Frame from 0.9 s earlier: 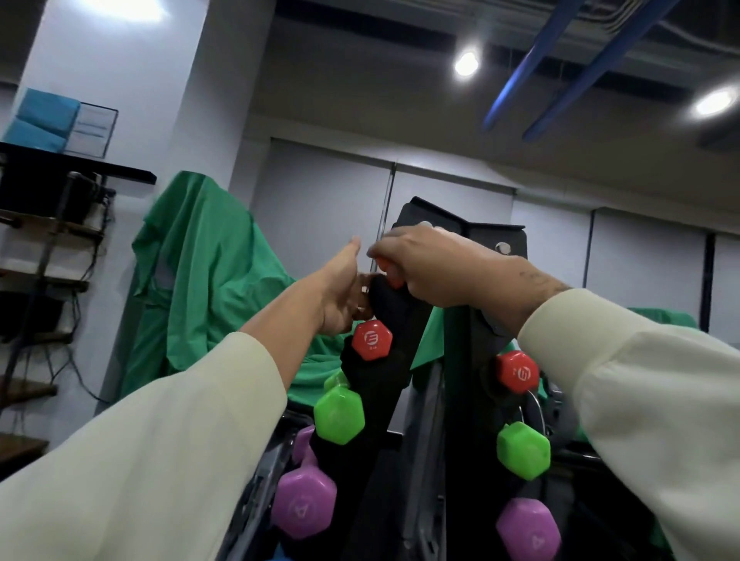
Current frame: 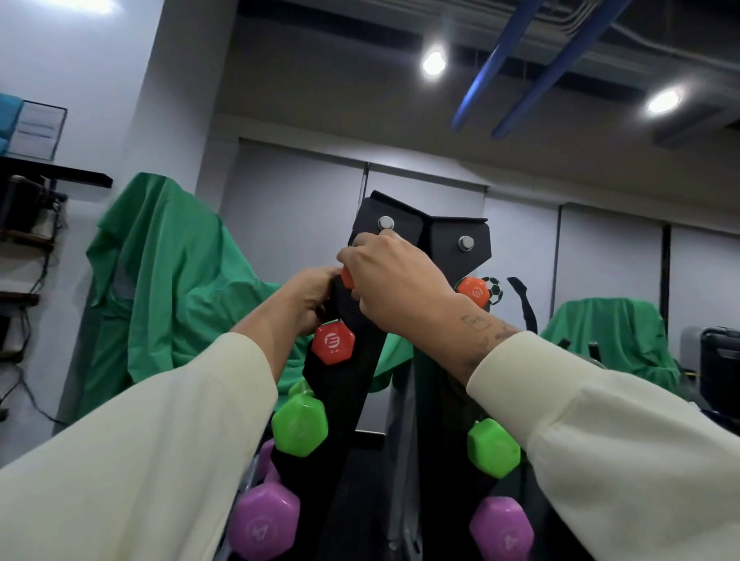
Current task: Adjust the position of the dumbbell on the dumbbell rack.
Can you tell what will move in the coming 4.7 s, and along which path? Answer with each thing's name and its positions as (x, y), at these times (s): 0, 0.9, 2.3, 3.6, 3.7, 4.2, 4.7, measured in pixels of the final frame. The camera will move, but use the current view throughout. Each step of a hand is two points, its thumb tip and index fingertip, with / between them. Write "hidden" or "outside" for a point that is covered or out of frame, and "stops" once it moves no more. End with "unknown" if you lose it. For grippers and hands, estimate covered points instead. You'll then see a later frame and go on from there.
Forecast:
left hand: (352, 284)/(355, 288) (353, 280)/(361, 289) (331, 365)/(311, 366) outside outside outside outside
right hand: (362, 279)/(352, 268) (358, 290)/(351, 246) (470, 445)/(509, 377) outside outside outside outside

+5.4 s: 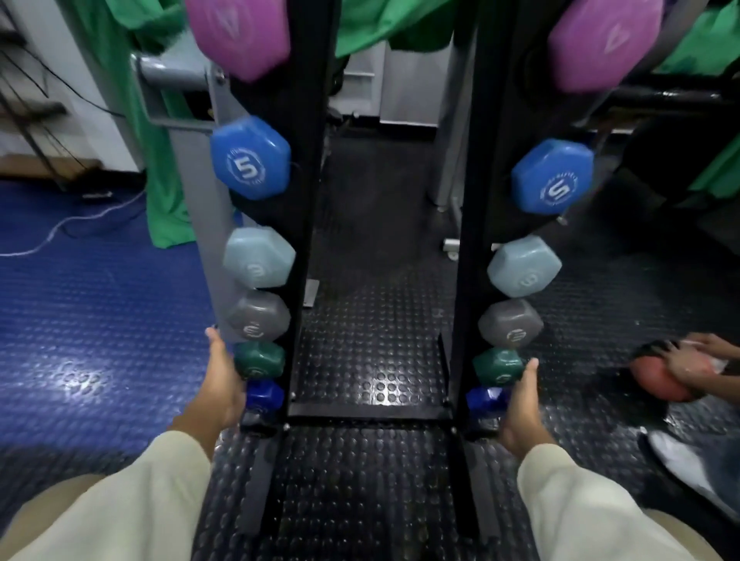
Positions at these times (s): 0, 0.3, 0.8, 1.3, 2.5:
left hand: (211, 329)/(266, 345) (182, 268)/(241, 289) (105, 67)/(192, 139) outside unknown
right hand: (532, 360)/(485, 367) (564, 319)/(506, 329) (666, 149)/(574, 192) outside unknown

